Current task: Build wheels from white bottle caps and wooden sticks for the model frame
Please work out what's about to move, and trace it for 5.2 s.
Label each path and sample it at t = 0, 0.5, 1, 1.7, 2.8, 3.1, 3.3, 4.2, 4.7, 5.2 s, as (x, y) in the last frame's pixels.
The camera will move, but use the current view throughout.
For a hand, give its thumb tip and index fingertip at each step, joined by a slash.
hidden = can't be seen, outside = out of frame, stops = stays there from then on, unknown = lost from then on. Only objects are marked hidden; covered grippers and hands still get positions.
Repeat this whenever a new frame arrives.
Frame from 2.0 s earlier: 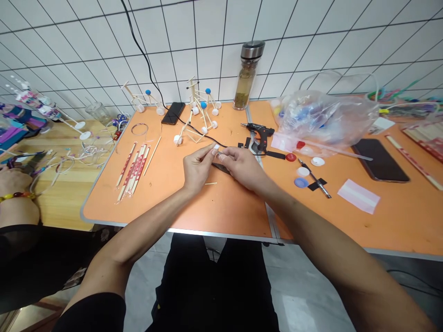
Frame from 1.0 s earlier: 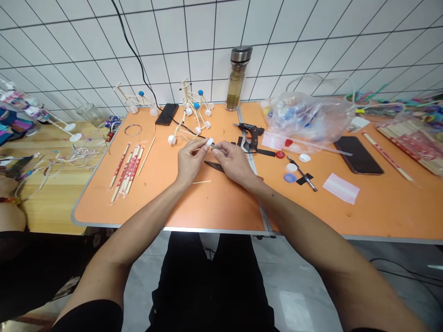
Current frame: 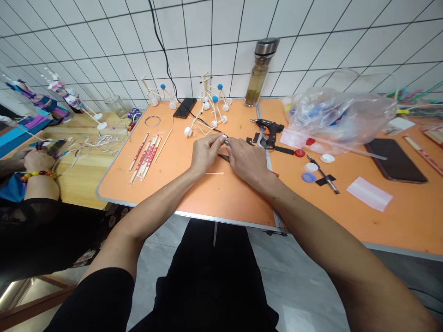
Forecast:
left hand: (227, 136)/(228, 140) (227, 136)/(229, 135) (227, 139)/(231, 140) (228, 133)/(226, 140) (222, 127)/(221, 136) (222, 127)/(221, 136) (225, 128)/(223, 137) (226, 133)/(227, 133) stops

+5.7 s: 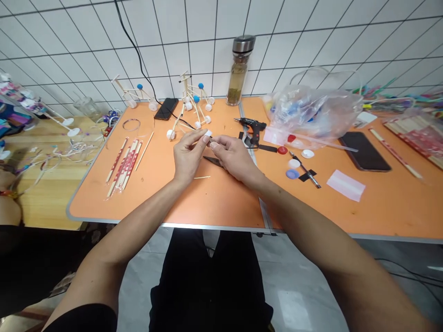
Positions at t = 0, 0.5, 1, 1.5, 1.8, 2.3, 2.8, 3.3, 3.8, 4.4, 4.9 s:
right hand: (208, 143)/(209, 150) (215, 149)/(213, 149) (208, 142)/(211, 150) (215, 150)/(214, 149) (210, 145)/(212, 153) (215, 149)/(210, 146) (209, 144)/(210, 150) (215, 149)/(214, 148) (208, 144)/(211, 149) (215, 148)/(212, 151) (209, 142)/(211, 149)

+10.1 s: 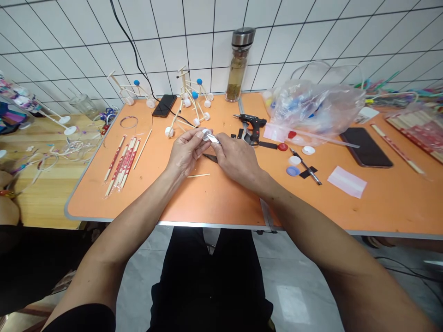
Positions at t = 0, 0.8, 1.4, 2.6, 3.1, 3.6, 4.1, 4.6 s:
left hand: (207, 128)/(205, 131) (211, 132)/(209, 131) stops

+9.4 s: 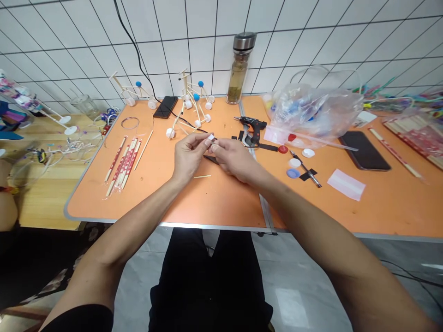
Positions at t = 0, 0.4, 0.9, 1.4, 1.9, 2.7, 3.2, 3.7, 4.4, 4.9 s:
white bottle cap: (210, 137) (202, 132) (206, 134) (208, 135) (209, 135) (209, 136) (210, 131) (211, 137) (209, 135) (210, 133)
left hand: (216, 137)/(212, 135) (199, 125)/(200, 130) (205, 128)/(205, 129) (208, 131)/(207, 129) (209, 130)/(207, 130) (209, 130)/(208, 130) (212, 134)/(210, 127) (215, 137)/(212, 133) (214, 135)/(210, 134) (214, 138)/(210, 131)
right hand: (211, 145)/(210, 153) (212, 146)/(213, 152) (216, 145)/(214, 147) (216, 145)/(216, 147) (218, 146)/(219, 146) (217, 146)/(217, 146) (213, 135)/(214, 147) (212, 145)/(210, 150) (217, 147)/(216, 147) (213, 140)/(210, 152)

